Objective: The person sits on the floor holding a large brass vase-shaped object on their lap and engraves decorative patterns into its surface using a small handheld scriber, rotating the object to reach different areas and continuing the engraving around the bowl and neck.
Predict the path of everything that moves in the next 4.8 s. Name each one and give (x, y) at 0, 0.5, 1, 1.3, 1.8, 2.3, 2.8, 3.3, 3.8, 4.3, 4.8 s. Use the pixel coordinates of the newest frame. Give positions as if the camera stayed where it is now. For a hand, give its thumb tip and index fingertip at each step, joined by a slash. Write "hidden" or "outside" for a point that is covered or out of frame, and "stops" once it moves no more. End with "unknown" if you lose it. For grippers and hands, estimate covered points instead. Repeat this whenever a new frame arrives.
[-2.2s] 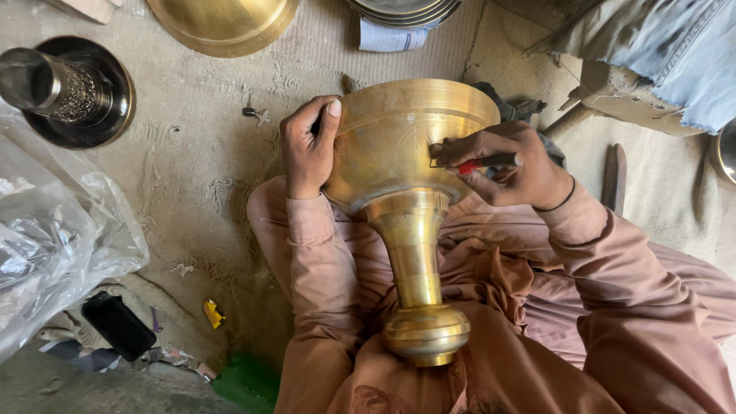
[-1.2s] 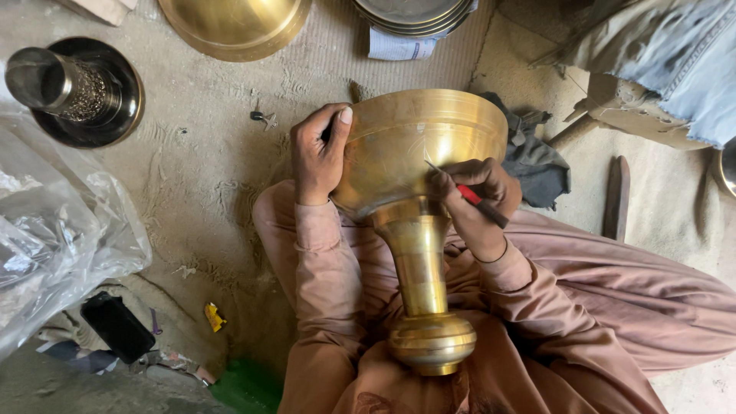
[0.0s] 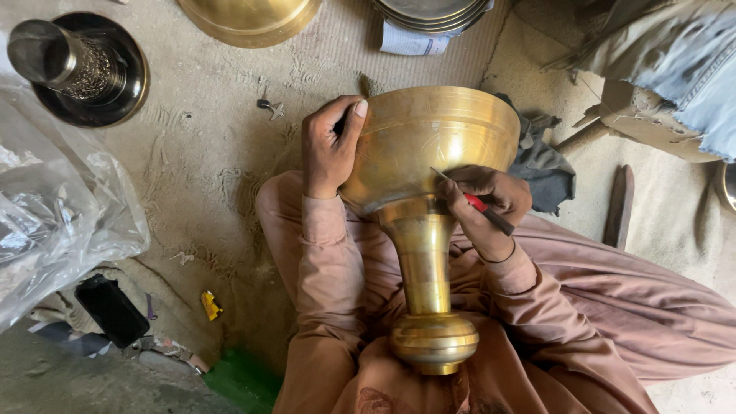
red and black handled scriber: (474, 202) (471, 205) (465, 210) (459, 216) (476, 211) (474, 211) (467, 222) (487, 206) (475, 203) (479, 196) (483, 194)
right hand: (449, 180)/(462, 190) (445, 183)/(463, 196) (439, 186)/(457, 201) (433, 194)/(451, 207) (450, 190)/(465, 199) (449, 190)/(467, 203) (436, 200)/(454, 208) (457, 196)/(466, 194) (455, 194)/(458, 185) (456, 193)/(455, 176) (463, 197)/(456, 179)

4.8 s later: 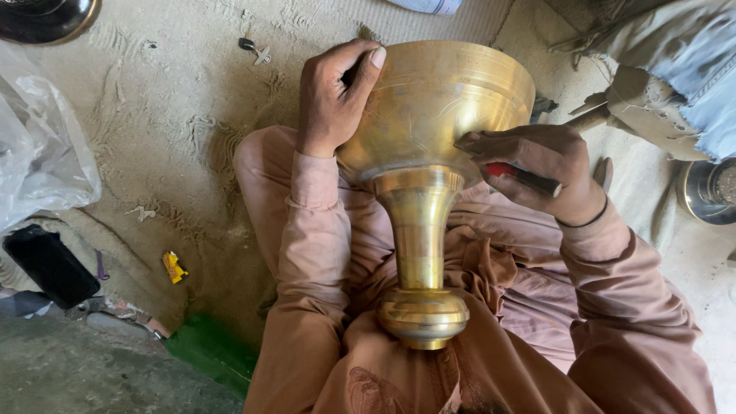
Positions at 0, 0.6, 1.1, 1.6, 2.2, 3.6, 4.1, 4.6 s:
red and black handled scriber: (504, 170) (510, 177) (497, 178) (502, 178) (519, 191) (473, 201) (469, 204) (466, 202)
right hand: (482, 171)/(477, 151) (490, 187)/(485, 165) (471, 177)/(477, 163) (475, 184)/(478, 166) (486, 173)/(490, 169) (450, 169)/(467, 186) (444, 177)/(466, 193) (445, 181)/(461, 190)

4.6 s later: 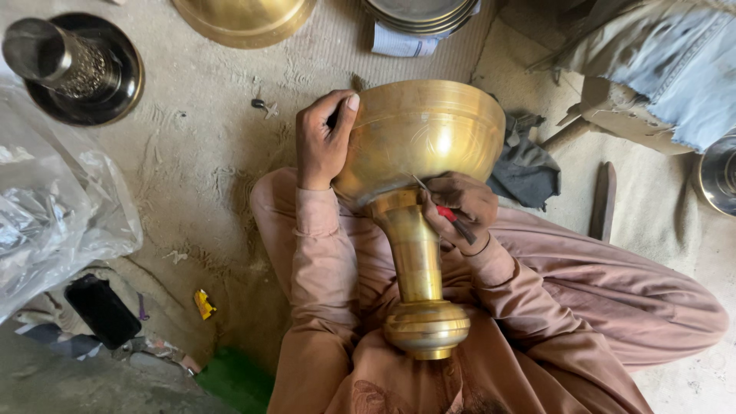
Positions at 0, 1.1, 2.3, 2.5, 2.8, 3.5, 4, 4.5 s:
large brass vase: (403, 179) (415, 166) (410, 177) (419, 177) (414, 188) (399, 184) stops
red and black handled scriber: (446, 213) (492, 255) (538, 401) (459, 338) (461, 325) (465, 161) (467, 166) (450, 190)
left hand: (354, 97)/(356, 99) (341, 83)/(337, 94) (343, 98)/(335, 108) (354, 106)/(343, 113) (378, 118)/(362, 101) (374, 118)/(354, 98) stops
right hand: (425, 196)/(440, 202) (472, 242)/(481, 247) (469, 372)/(472, 373) (430, 335)/(427, 331) (431, 325)/(438, 317) (437, 146)/(447, 152) (439, 153)/(451, 159) (421, 174)/(436, 181)

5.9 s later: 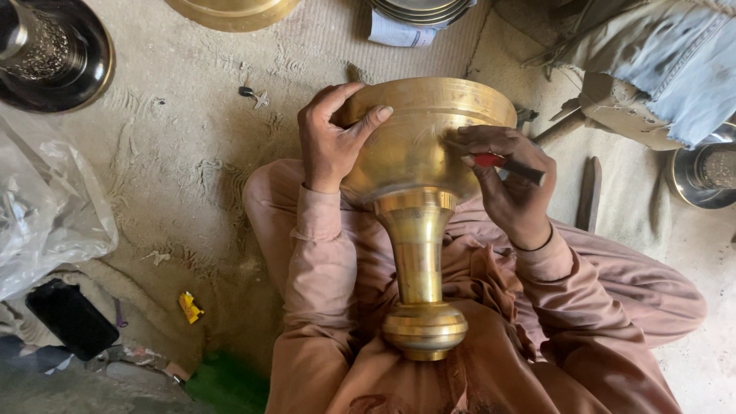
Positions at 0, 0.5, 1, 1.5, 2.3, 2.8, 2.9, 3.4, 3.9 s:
red and black handled scriber: (492, 161) (479, 147) (481, 151) (487, 164) (492, 183) (476, 160) (476, 160) (482, 168) (484, 177)
right hand: (467, 156)/(471, 148) (451, 145)/(461, 134) (461, 156)/(465, 142) (469, 168)/(471, 158) (475, 179)/(475, 171) (453, 156)/(461, 148) (453, 156)/(463, 148) (462, 172)/(466, 159) (469, 178)/(468, 164)

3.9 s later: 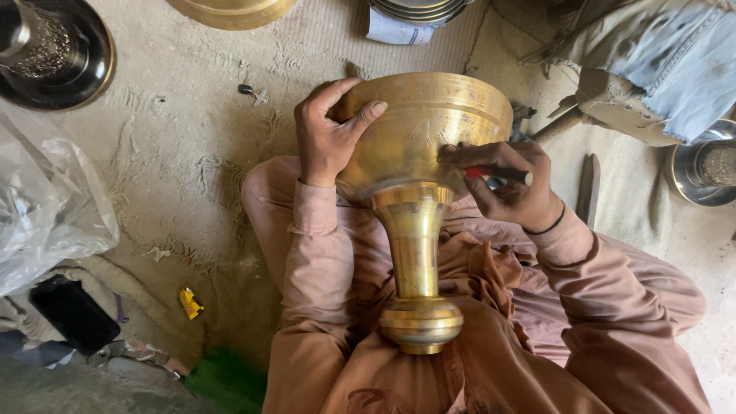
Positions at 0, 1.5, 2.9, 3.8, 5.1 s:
red and black handled scriber: (478, 171) (470, 179) (454, 197) (460, 198) (450, 207)
right hand: (464, 172)/(462, 158) (443, 155)/(454, 162) (428, 179)/(442, 186) (438, 179)/(450, 184) (430, 191)/(439, 192)

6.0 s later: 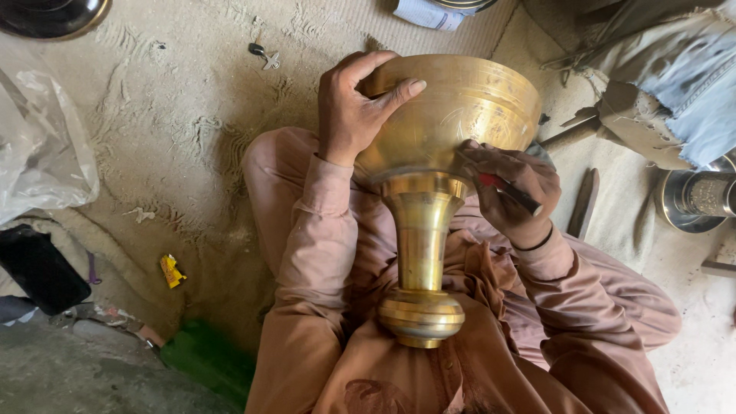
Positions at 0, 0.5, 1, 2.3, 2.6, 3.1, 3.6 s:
red and black handled scriber: (493, 183) (499, 181) (498, 192) (514, 203) (476, 202) (483, 199) (471, 206)
right hand: (475, 163)/(485, 162) (483, 165)/(486, 158) (480, 174)/(480, 170) (482, 181)/(487, 179) (457, 179)/(466, 182) (460, 172)/(472, 183) (450, 179)/(467, 191)

